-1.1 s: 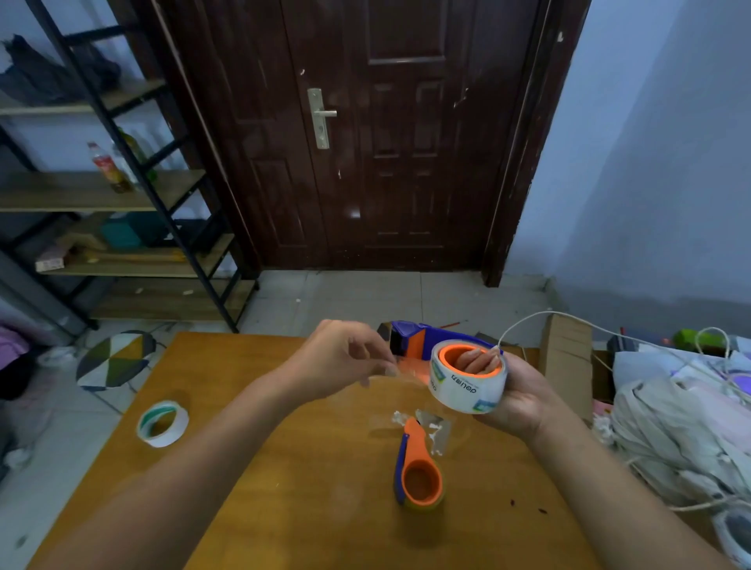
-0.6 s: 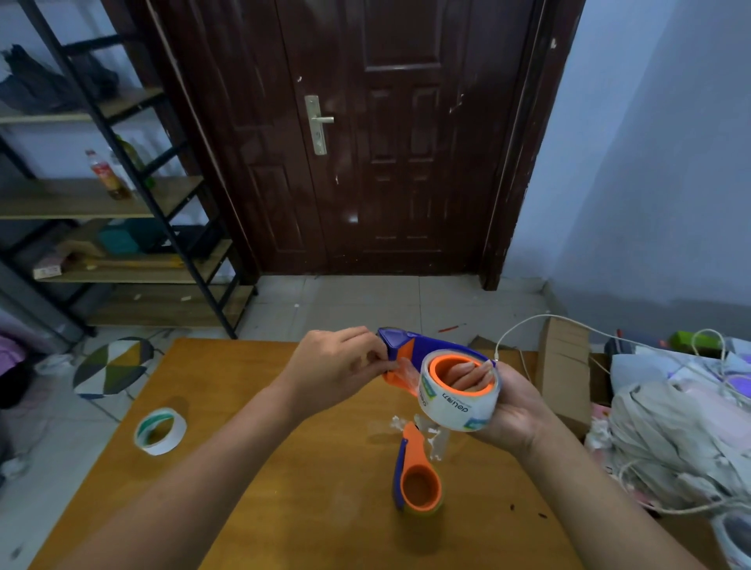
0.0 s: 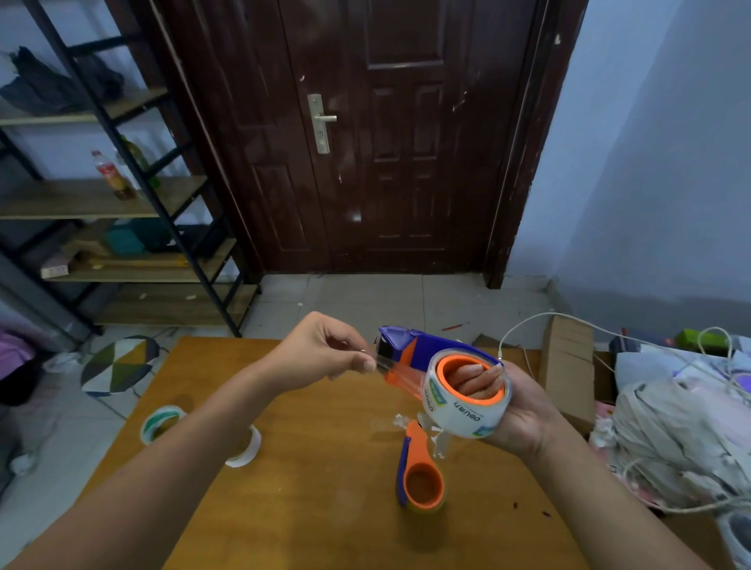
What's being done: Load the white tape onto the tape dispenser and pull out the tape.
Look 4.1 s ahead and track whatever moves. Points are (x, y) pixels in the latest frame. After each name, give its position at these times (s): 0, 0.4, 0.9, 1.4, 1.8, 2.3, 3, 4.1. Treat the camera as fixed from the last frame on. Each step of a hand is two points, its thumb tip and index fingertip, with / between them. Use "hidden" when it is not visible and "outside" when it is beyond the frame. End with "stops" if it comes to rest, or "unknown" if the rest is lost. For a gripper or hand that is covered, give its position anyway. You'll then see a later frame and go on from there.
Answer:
blue and orange tape dispenser with white tape roll: hidden hidden (451, 380) (422, 385) (407, 394) (413, 385) (411, 370) (495, 431)
left hand: (378, 364)/(374, 366) (377, 355)/(371, 365) (371, 354)/(361, 357) (340, 312)/(345, 310) (352, 315)/(371, 294) (414, 328)/(382, 258) (403, 351)/(388, 295) (450, 449)/(456, 441)

